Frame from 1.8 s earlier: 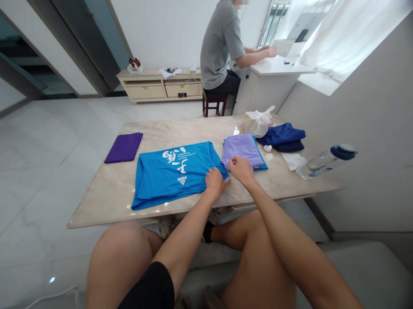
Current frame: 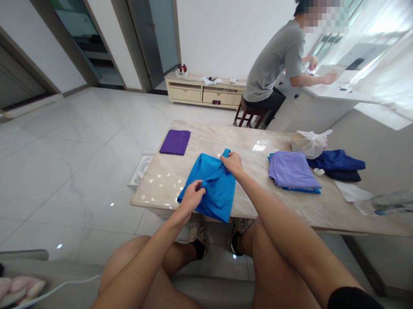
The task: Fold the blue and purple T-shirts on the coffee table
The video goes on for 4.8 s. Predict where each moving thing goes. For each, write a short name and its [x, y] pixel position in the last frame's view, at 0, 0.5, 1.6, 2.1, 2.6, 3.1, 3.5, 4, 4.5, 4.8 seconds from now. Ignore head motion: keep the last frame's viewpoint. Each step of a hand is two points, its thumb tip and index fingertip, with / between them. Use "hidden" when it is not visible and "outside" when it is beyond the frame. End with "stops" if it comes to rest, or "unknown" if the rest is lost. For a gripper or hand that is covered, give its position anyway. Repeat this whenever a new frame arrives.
left hand: [204, 191]/[208, 184] [191, 179]/[192, 183] [183, 192]/[183, 198] [187, 189]/[184, 195] [182, 187]/[178, 189] [184, 191]/[181, 195] [200, 193]/[203, 190] [197, 190]/[197, 186] [202, 196]/[205, 187] [201, 195]/[203, 187]
right hand: [222, 158]/[226, 159] [222, 156]/[220, 158] [212, 161]/[215, 160] [205, 156]/[207, 157] [222, 161]/[224, 160] [234, 162]/[233, 162] [209, 162]/[209, 158] [205, 157]/[205, 156] [206, 158]/[208, 158] [205, 153]/[205, 154]

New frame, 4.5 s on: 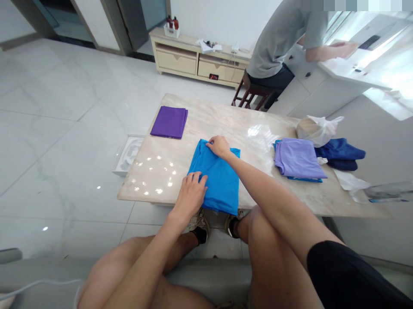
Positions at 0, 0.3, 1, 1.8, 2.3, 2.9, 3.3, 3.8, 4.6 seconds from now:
bright blue T-shirt with white print: [216, 179] [214, 175] [218, 175] [218, 175] [218, 175] [220, 176] [225, 178] [241, 151] [231, 184]
left hand: [204, 187]/[207, 177] [204, 186]/[205, 177] [199, 184]/[196, 171] [206, 196]/[210, 185] [204, 197]/[210, 193] [208, 159]/[201, 164] [222, 168]/[211, 166] [223, 140]/[210, 142] [205, 173]/[197, 173]
right hand: [207, 143]/[208, 143] [205, 137]/[205, 138] [208, 159]/[205, 147] [227, 147]/[228, 140] [245, 154]/[241, 154] [234, 166]/[240, 167] [232, 168]/[240, 168] [263, 137]/[259, 146] [242, 166]/[249, 167]

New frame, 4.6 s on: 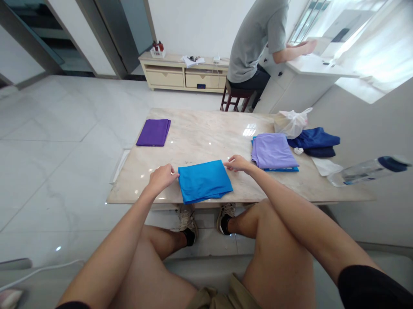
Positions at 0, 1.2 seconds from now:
bright blue T-shirt with white print: [205, 180] [278, 153]
left hand: [182, 174]/[176, 174] [208, 149]/[205, 153]
right hand: [219, 164]/[226, 164] [282, 133]/[286, 133]

